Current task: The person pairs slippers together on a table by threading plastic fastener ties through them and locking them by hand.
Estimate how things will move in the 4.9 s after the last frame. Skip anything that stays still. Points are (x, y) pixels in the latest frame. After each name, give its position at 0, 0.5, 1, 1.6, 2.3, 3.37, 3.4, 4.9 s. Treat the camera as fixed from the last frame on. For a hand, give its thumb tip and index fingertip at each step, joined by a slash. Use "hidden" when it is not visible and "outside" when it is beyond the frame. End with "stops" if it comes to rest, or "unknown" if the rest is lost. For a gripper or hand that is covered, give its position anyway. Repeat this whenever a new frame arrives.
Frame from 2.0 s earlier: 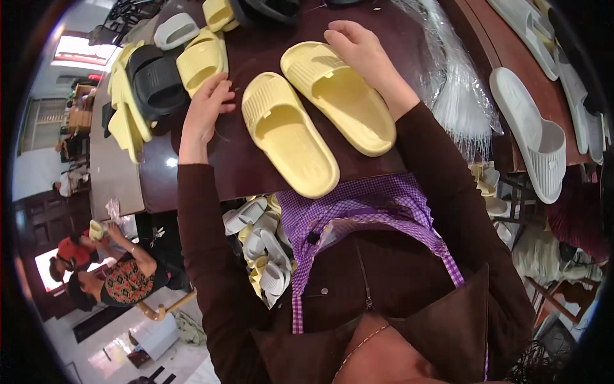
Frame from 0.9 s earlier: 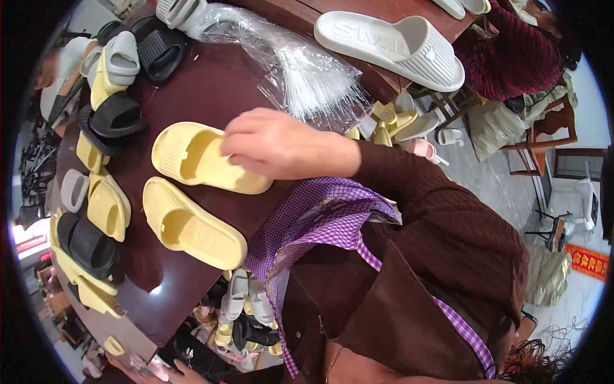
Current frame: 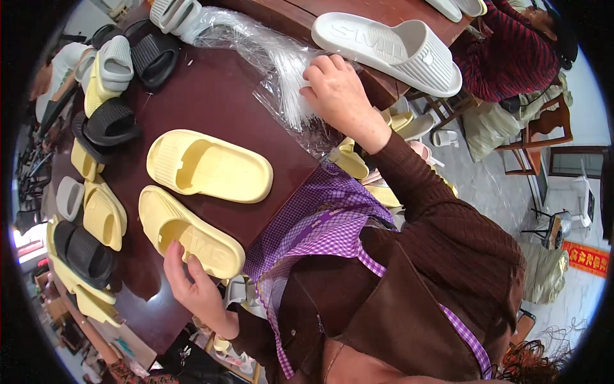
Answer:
thin white plastic fastener tie: hidden (295, 105) (261, 144) (243, 133) (193, 216) (251, 226) (251, 224) (205, 182)
left hand: (187, 258)/(175, 243) (199, 255)/(188, 241) (262, 193)/(260, 175) (221, 211)/(221, 208) (183, 254)/(183, 253) (242, 254)/(240, 249) (241, 250)/(239, 246) (223, 199)/(220, 205)
right hand: (309, 87)/(312, 79) (303, 97)/(305, 94) (284, 201)/(286, 196) (284, 98)/(274, 85) (254, 164)/(237, 158) (251, 186)/(250, 184) (247, 183)/(246, 182) (209, 162)/(205, 160)

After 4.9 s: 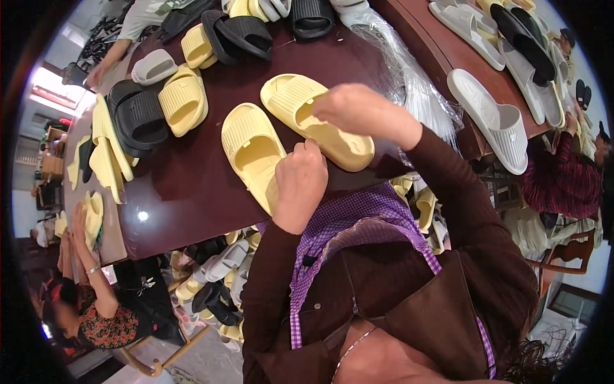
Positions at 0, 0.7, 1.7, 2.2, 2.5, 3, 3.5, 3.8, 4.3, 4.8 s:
yellow ribbed slipper: (259, 157) (259, 157) (259, 157) (259, 157) (265, 154) (263, 157) (262, 156) (278, 157) stops
yellow ribbed slipper: (317, 122) (320, 118) (324, 137) stops
thin white plastic fastener tie: (312, 130) (294, 121) (297, 144) (288, 141) (285, 140) (283, 140) (284, 139) (287, 137) (261, 82) (257, 73)
left hand: (316, 153)/(310, 156) (313, 150)/(311, 151) (288, 172)/(285, 171) (263, 156)/(262, 152) (268, 148)/(269, 140) (271, 142)/(267, 135) (269, 144)/(266, 136) (222, 121)/(220, 111) (255, 86)/(257, 87) (249, 83)/(251, 82)
right hand: (328, 116)/(323, 113) (277, 81)/(290, 66) (264, 63)/(270, 68) (267, 68)/(269, 72) (247, 89)/(244, 88) (235, 116)/(234, 115) (230, 100)/(230, 100) (245, 92)/(242, 92) (261, 74)/(258, 74) (265, 76)/(260, 75)

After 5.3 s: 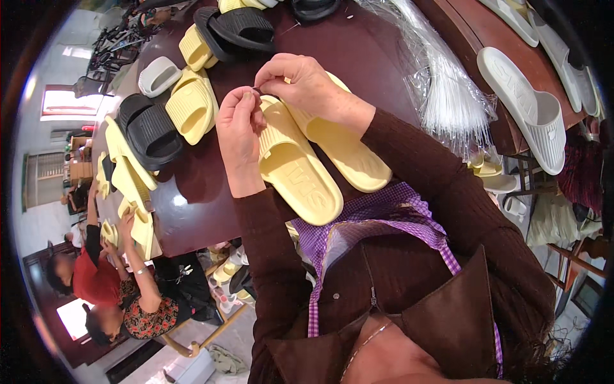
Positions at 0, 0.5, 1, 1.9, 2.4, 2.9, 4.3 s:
yellow ribbed slipper: (296, 161) (296, 161) (296, 161) (296, 161) (297, 155) (312, 149) (474, 3)
yellow ribbed slipper: (342, 140) (342, 140) (342, 140) (342, 140) (335, 108) (318, 86) (528, 21)
thin white plastic fastener tie: (256, 90) (256, 93) (256, 96) (260, 83) (243, 100) (228, 117) hidden
yellow slipper: hidden hidden hidden (205, 8) (205, 8) (205, 8) outside
left hand: (248, 93)/(253, 90) (245, 97)/(253, 96) (247, 99)/(253, 97) (239, 104)/(244, 99) (244, 156)/(250, 147) (206, 124)/(213, 117) (234, 45)/(232, 29)

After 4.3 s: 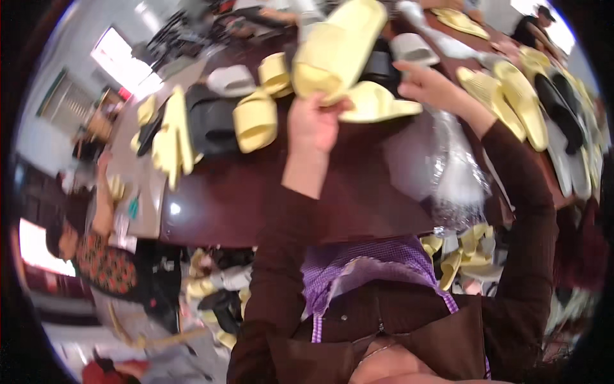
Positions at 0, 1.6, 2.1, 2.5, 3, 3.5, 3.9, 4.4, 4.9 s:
yellow slipper: (338, 50) (528, 96) (508, 70) (503, 75) stops
yellow ribbed slipper: (255, 123) (255, 123) (255, 123) (256, 123) (264, 173) (275, 192) (290, 207) (305, 186) (305, 186)
yellow ribbed slipper: (258, 99) (258, 99) (258, 99) (256, 99) (276, 129) (302, 144) (370, 143) (357, 159) (357, 159)
left hand: (320, 91)/(321, 78) (317, 155)/(323, 150) (271, 154)/(275, 151) (250, 140)/(253, 135) (252, 210)/(254, 197) (242, 230)/(241, 212) (234, 170)/(238, 156) (343, 152)/(344, 136) (435, 160)/(434, 159)
right hand: (403, 88)/(394, 68) (535, 61)/(531, 51) (529, 56)/(532, 49) unknown

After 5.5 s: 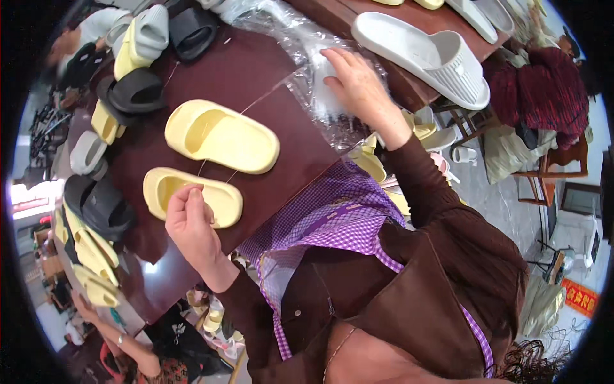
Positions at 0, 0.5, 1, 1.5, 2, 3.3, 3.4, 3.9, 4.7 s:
yellow ribbed slipper: (223, 136) (223, 136) (223, 136) (223, 136) (223, 136) (234, 135) (238, 140) (239, 132) (225, 154)
thin white plastic fastener tie: (245, 110) (227, 182) (237, 222) (234, 186) (205, 154) (199, 164) (200, 164) (204, 156) (198, 163)
left hand: (198, 189)/(201, 185) (217, 230)/(214, 225) (223, 248)/(222, 243) (233, 220)/(230, 217) (223, 177)/(223, 185) (190, 183)/(185, 179) stops
right hand: (333, 78)/(327, 53) (249, 174)/(234, 163) (244, 195)/(239, 189) (236, 153)/(233, 152) (200, 122)/(198, 122) (148, 157)/(148, 152) (151, 167)/(150, 162) (154, 153)/(152, 147) (145, 173)/(145, 171)

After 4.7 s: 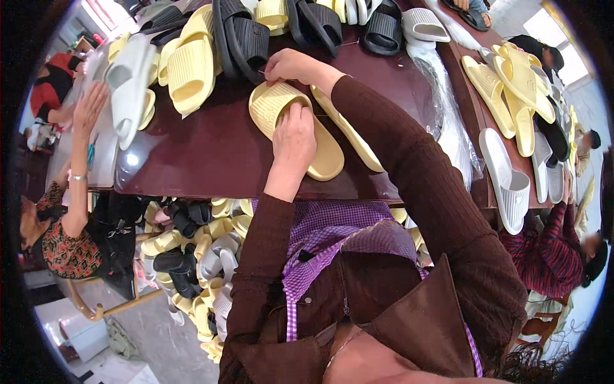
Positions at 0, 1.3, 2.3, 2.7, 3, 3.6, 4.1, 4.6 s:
yellow ribbed slipper: (296, 130) (343, 133) (343, 133) (343, 133) (343, 133) (343, 133) (343, 133) (337, 143)
yellow ribbed slipper: (349, 130) (390, 112) (390, 112) (390, 112) (390, 112) (390, 112) (383, 119) (387, 122)
thin white plastic fastener tie: (320, 115) (319, 67) (312, 83) (312, 82) (312, 82) (311, 85) (317, 69) (303, 84)
left hand: (307, 121)/(307, 111) (313, 75)/(315, 75) (310, 77)/(309, 75) (312, 78)/(310, 75) (311, 78)/(310, 75) (312, 87)/(310, 85) (298, 75)/(299, 69) (275, 72)/(274, 65)
right hand: (267, 78)/(267, 77) (336, 69)/(335, 68) (330, 81)/(330, 79) (330, 82)/(329, 80) (330, 82)/(329, 79) (329, 85)/(328, 83) (350, 99)/(356, 97) (335, 120)/(345, 116)

